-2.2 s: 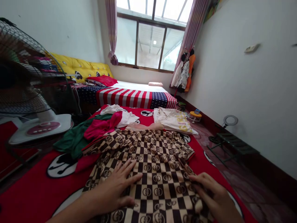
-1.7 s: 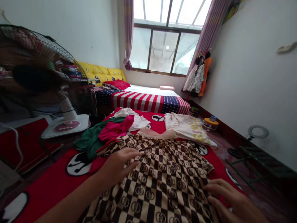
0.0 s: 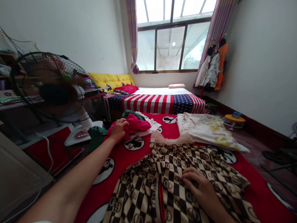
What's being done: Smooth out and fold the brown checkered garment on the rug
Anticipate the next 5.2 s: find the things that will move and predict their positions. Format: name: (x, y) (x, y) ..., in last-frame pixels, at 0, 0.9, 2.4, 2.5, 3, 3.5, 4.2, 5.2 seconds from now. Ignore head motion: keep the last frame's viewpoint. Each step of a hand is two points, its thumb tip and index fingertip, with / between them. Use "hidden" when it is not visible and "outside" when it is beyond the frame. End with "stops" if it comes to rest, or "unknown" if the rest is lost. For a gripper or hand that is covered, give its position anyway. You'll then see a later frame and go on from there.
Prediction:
brown checkered garment: (175, 183) (175, 191) (170, 184) (171, 183) (168, 178) (169, 172) (173, 180) (173, 184)
magenta garment: (130, 126) (123, 132) stops
green garment: (97, 136) (97, 146) stops
left hand: (123, 130)/(129, 128) (144, 162)/(148, 156) (155, 142)/(152, 130) (156, 147)/(152, 135) (155, 148)/(148, 134) (162, 150)/(153, 138) (163, 152)/(153, 141) unknown
right hand: (184, 177)/(182, 180) (186, 178)/(183, 181) (189, 177)/(185, 172) (191, 175)/(188, 169) (181, 147)/(183, 137) (189, 129)/(192, 127) (226, 174)/(231, 174) (231, 169)/(236, 172)

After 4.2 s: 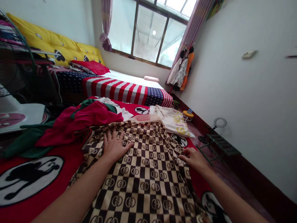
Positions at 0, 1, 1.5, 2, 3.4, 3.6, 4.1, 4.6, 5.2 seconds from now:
brown checkered garment: (139, 167) (139, 171) (142, 170) (141, 171) (134, 182) (135, 181) (139, 188) (143, 191) (143, 191)
right hand: (181, 156)/(184, 155) (184, 152)/(187, 153) (198, 144)/(199, 145) (173, 143)/(173, 142) (168, 185)/(160, 175) (199, 202)/(192, 195) outside outside (195, 195)/(191, 189)

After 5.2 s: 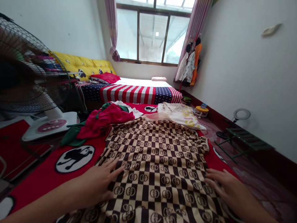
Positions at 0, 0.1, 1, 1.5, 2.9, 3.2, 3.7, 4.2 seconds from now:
brown checkered garment: (151, 164) (151, 164) (144, 156) (145, 157) (155, 171) (149, 179) (150, 177) (154, 173)
left hand: (114, 192)/(125, 168) (135, 163)/(136, 155) (128, 124)/(130, 125) (113, 131)/(110, 134) (76, 222)/outside (68, 216)/(60, 222) outside/(99, 196) (128, 222)/(135, 198)
right hand: (204, 178)/(202, 174) (187, 156)/(185, 152) unknown

